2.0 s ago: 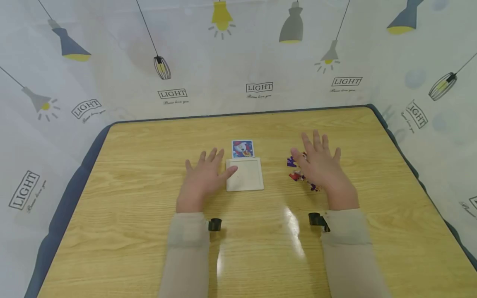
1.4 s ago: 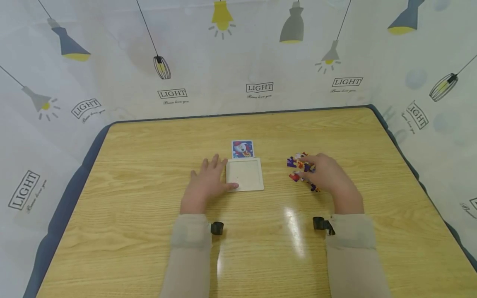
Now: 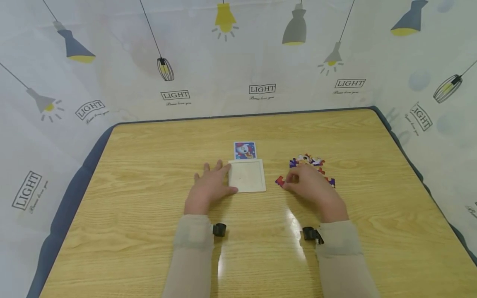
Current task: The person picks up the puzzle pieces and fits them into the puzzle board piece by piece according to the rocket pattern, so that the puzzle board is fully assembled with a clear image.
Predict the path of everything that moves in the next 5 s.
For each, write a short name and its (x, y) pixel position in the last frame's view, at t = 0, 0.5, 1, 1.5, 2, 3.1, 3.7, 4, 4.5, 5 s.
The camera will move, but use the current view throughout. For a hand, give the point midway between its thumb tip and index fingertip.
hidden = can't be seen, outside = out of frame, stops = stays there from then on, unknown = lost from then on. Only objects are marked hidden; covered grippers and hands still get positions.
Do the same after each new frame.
red and white corner puzzle piece: (281, 181) (281, 182) (282, 181) (279, 172) (254, 159) (237, 166) stops
right hand: (282, 183) (281, 180) (281, 182) (278, 173) (253, 162) (237, 168) (237, 168) (242, 159) (278, 133) (307, 132)

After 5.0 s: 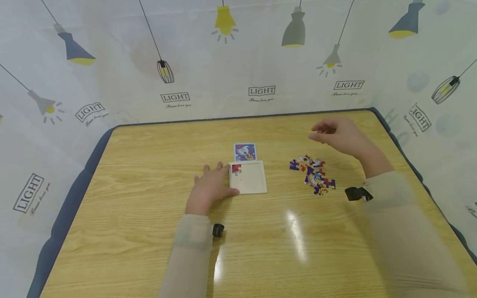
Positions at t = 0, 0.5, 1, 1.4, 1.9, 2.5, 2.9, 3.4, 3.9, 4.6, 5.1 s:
red, white and purple edge puzzle piece: (317, 163) (317, 163) (317, 163) (317, 163) (322, 164) (321, 157) (322, 156) (322, 157) (322, 157) (309, 139) (262, 146)
blue and red puzzle piece: (319, 175) (319, 175) (319, 175) (319, 175) (330, 171) stops
right hand: (307, 133) (317, 148) (317, 159) (315, 162) (317, 159) (316, 156) (319, 158) (320, 157) (320, 157) (307, 142) (264, 148)

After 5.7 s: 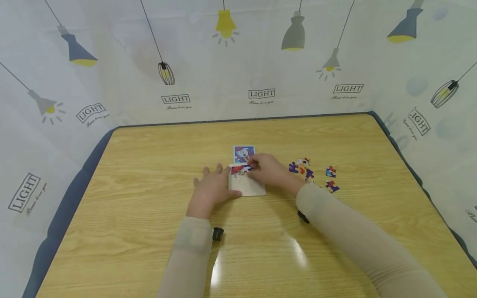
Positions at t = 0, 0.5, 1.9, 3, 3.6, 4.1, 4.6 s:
right hand: (247, 169) (247, 169) (246, 171) (304, 137) (320, 158) (319, 168) (312, 169)

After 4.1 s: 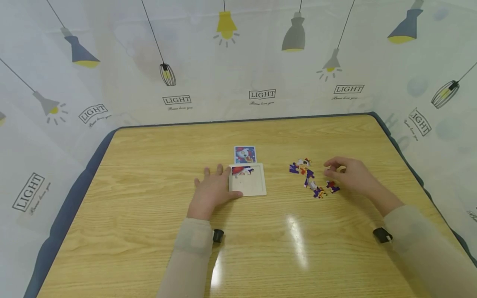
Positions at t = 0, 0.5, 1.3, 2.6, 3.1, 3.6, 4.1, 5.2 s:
dark purple corner puzzle piece: (294, 168) (294, 168) (294, 168) (291, 166) (284, 177) (283, 177) (286, 176) (255, 168)
right hand: (319, 168) (313, 169) (307, 169) (288, 166) (279, 169) (282, 176) (284, 178) (255, 171)

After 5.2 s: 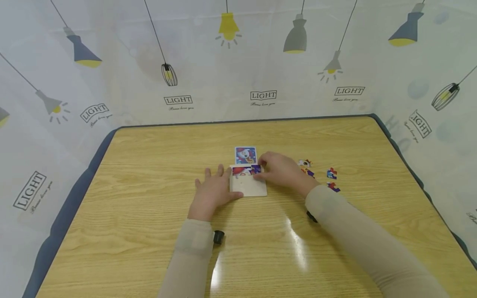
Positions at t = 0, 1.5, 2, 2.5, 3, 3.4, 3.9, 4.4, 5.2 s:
right hand: (256, 171) (254, 171) (264, 156) (297, 139) (310, 146) (312, 152) (314, 161) (325, 164) (307, 185)

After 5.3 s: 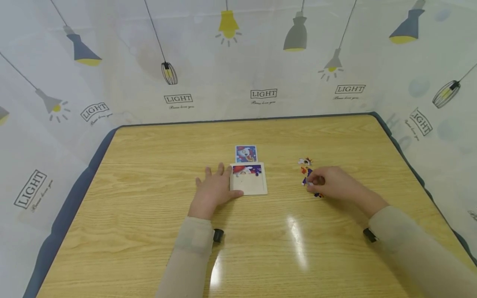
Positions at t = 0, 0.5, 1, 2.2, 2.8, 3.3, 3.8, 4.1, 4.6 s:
white and purple edge puzzle piece: (308, 182) (287, 193) (285, 191) (247, 172) (239, 176) stops
right hand: (304, 185) (288, 190) (284, 190) (248, 174) (240, 177) (238, 177) (236, 176) (237, 176) (241, 172)

